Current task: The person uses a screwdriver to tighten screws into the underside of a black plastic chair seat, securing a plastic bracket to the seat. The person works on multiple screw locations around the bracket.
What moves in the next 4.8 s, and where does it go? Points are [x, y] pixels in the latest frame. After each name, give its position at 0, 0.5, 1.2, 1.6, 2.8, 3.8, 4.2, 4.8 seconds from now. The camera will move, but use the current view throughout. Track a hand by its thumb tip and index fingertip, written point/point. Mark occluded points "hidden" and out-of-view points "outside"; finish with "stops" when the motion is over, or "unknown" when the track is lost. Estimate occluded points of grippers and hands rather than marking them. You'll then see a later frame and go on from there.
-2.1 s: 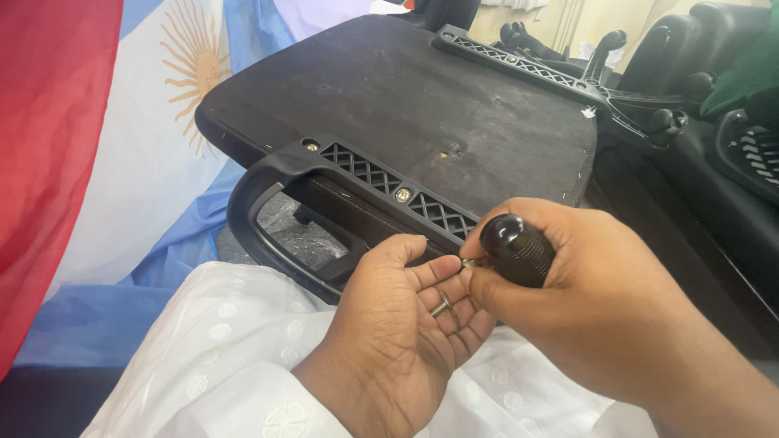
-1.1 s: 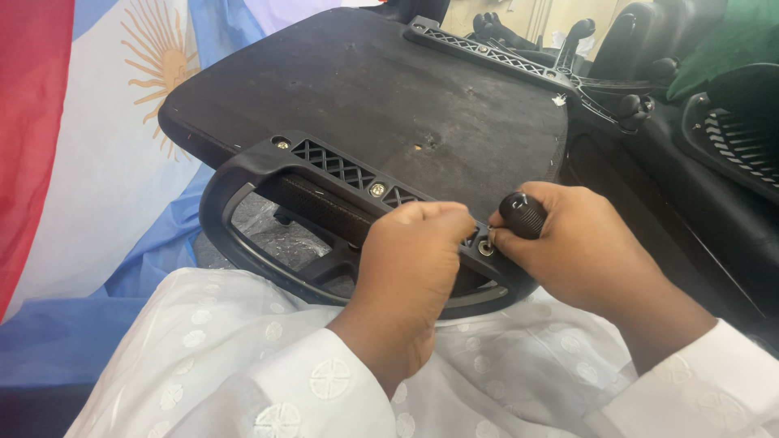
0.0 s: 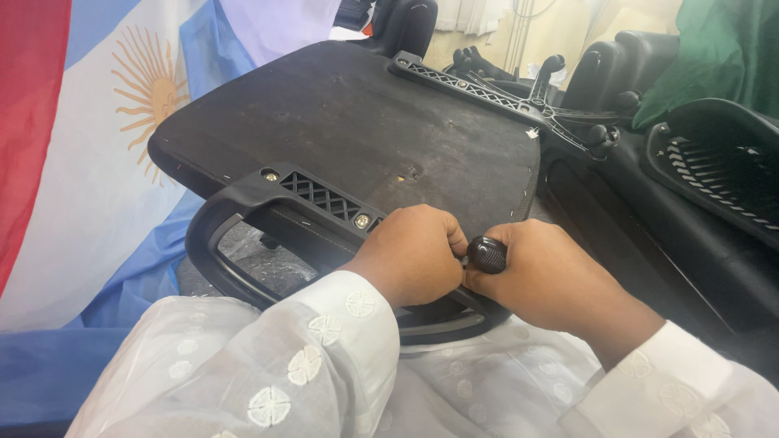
black-handled screwdriver: [487, 255] [481, 260] [494, 254] [484, 256] [558, 146] [531, 194] [551, 197] [566, 188]
left hand: [453, 270]/[461, 261] [455, 265]/[460, 259] [456, 269]/[461, 255] [451, 266]/[462, 254] [466, 278]/[481, 253] [477, 282]/[472, 287] [484, 284]/[477, 281] [481, 285]/[473, 281]
right hand: [461, 280]/[482, 281] [459, 277]/[474, 280] [470, 277]/[483, 275] [464, 277]/[484, 284] [580, 75]/[581, 40] [538, 178]/[543, 104] [519, 182]/[580, 115] [561, 184]/[599, 90]

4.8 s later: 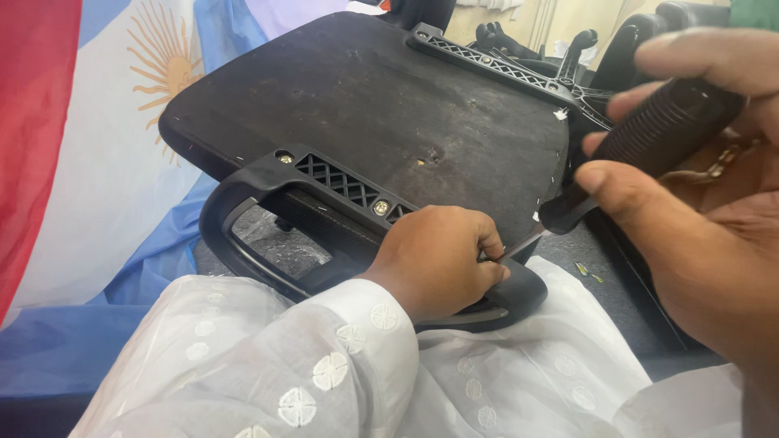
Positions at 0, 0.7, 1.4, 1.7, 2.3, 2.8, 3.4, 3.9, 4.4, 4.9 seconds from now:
black-handled screwdriver: [609, 170] [579, 174] [590, 175] [592, 172] [599, 185] [581, 177] [573, 188] [579, 191] [564, 210] [598, 204]
left hand: [501, 274]/[493, 270] [508, 269]/[491, 276] [498, 274]/[483, 278] [500, 278]/[488, 275] [498, 278]/[488, 278] [495, 276]/[481, 278] stops
right hand: [602, 166]/[658, 54] [582, 147]/[618, 73] [612, 138]/[623, 82] [584, 167]/[636, 90] [613, 180]/[608, 95] [565, 135]/[583, 131] [560, 121]/[611, 118] [554, 137]/[566, 140] [629, 82]/[603, 159] [625, 92]/[628, 155]

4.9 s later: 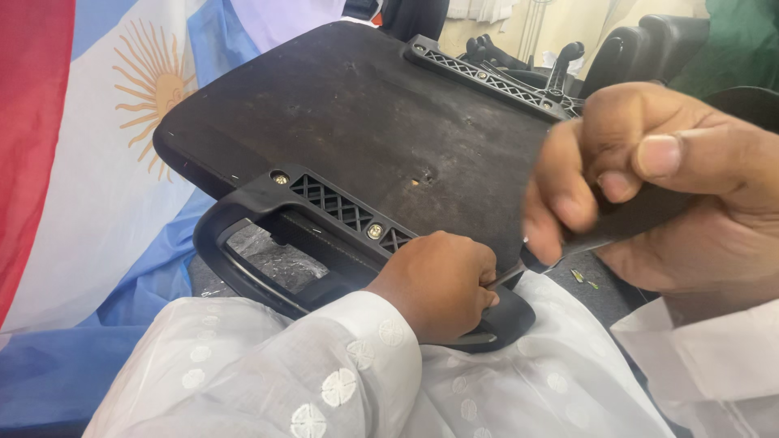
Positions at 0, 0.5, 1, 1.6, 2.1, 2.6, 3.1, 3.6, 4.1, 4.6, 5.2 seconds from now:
black-handled screwdriver: [590, 231] [577, 231] [550, 221] [579, 212] [571, 226] [557, 215] [553, 217] [523, 253] [575, 229] [575, 221] [559, 214]
left hand: [490, 303]/[480, 300] [490, 303]/[480, 300] [488, 305]/[477, 302] [492, 304]/[480, 302] [489, 305]/[477, 297] [488, 308]/[480, 298] [490, 314]/[475, 297] [487, 318]/[474, 303] [486, 309]/[475, 301] [480, 309]/[475, 301] [479, 312]/[474, 308]
right hand: [612, 125]/[618, 183] [681, 155]/[628, 186] [599, 116]/[552, 147] [652, 116]/[593, 148] [686, 121]/[607, 169] [581, 105]/[537, 130] [563, 144]/[515, 156] [549, 179]/[514, 182] [604, 158]/[577, 176] [661, 114]/[607, 122] [591, 127]/[577, 133]

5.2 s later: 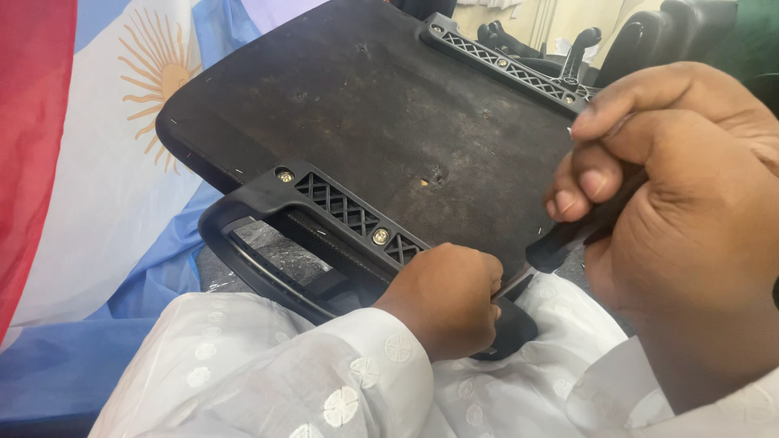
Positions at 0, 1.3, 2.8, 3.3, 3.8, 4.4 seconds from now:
black-handled screwdriver: [582, 223] [574, 228] [450, 152] [442, 161] [447, 169] [415, 146]
brass screw: hidden hidden hidden hidden [387, 246] [404, 250]
black chair seat with armrests: [383, 150] [370, 159] [352, 137] [352, 134] [349, 133] [347, 139]
left hand: [490, 317]/[485, 312] [514, 366]/[492, 294] [407, 251]/[391, 258] [409, 262]/[395, 271] [409, 247]/[377, 239] [413, 261]/[409, 284]
right hand: [620, 129]/[605, 136] [666, 147]/[602, 182] [536, 18]/[491, 30] [468, 25]/[455, 58] outside/[480, 72] outside/[409, 61]

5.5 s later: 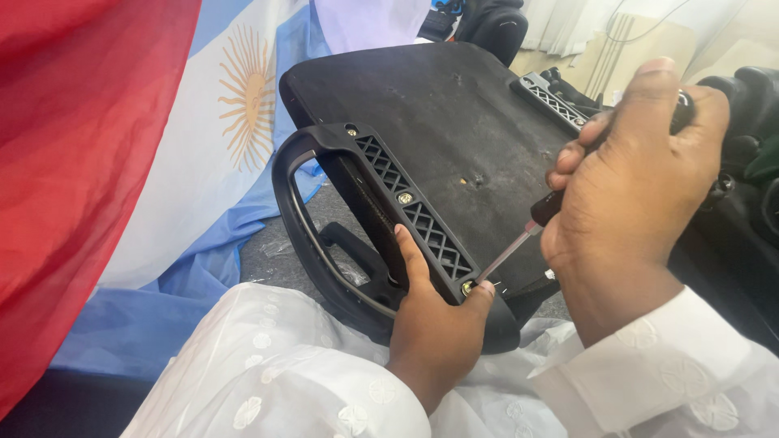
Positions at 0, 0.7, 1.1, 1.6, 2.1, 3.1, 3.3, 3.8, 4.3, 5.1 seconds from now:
black-handled screwdriver: [566, 192] [557, 169] [545, 179] [561, 176] [558, 169] [561, 171] [572, 175] [558, 180] [573, 186] [554, 175]
left hand: [492, 284]/[388, 231] [474, 274]/[364, 243] [476, 277]/[372, 242] [482, 277]/[370, 245] [481, 273]/[393, 261] [484, 269]/[411, 257] [485, 271]/[419, 256] [480, 283]/[472, 308] stops
right hand: [671, 58]/[648, 85] [677, 57]/[590, 107] [606, 48]/[593, 65] [593, 32]/[603, 50] [637, 59]/[588, 120] [600, 122]/[583, 76] [600, 109]/[596, 96] [574, 160]/[566, 119] [561, 150]/[626, 84] [541, 157]/[581, 71]

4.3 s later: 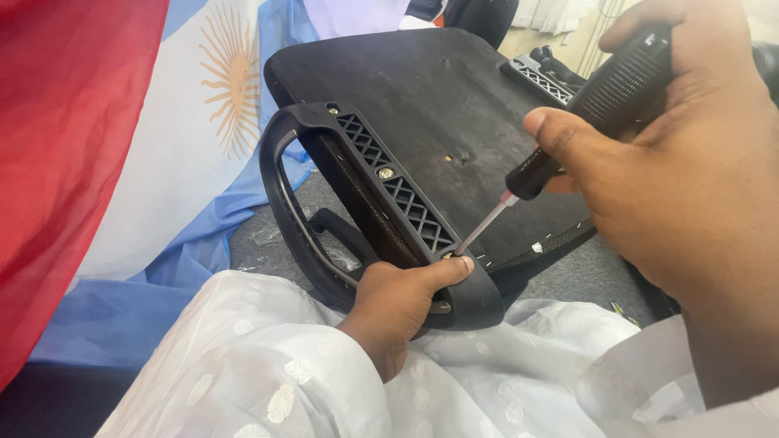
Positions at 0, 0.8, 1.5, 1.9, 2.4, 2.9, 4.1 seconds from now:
black-handled screwdriver: [554, 155] [534, 142] [543, 143] [546, 144] [554, 138] [571, 151] [568, 138]
brass screw: [449, 257] [456, 251] [457, 249] [456, 253] [460, 253] [457, 253] [465, 252]
left hand: [465, 261]/[454, 288] [467, 257]/[457, 292] [473, 258]/[465, 291] [476, 259]/[460, 290] [480, 262]/[456, 298] [478, 262]/[456, 290] [484, 256]/[472, 289]
right hand: [542, 117]/[607, 42] [520, 124]/[560, 28] [552, 132]/[579, 5] [531, 135]/[594, 19] [580, 129]/outside [561, 120]/[625, 35] [562, 104]/[626, 19]

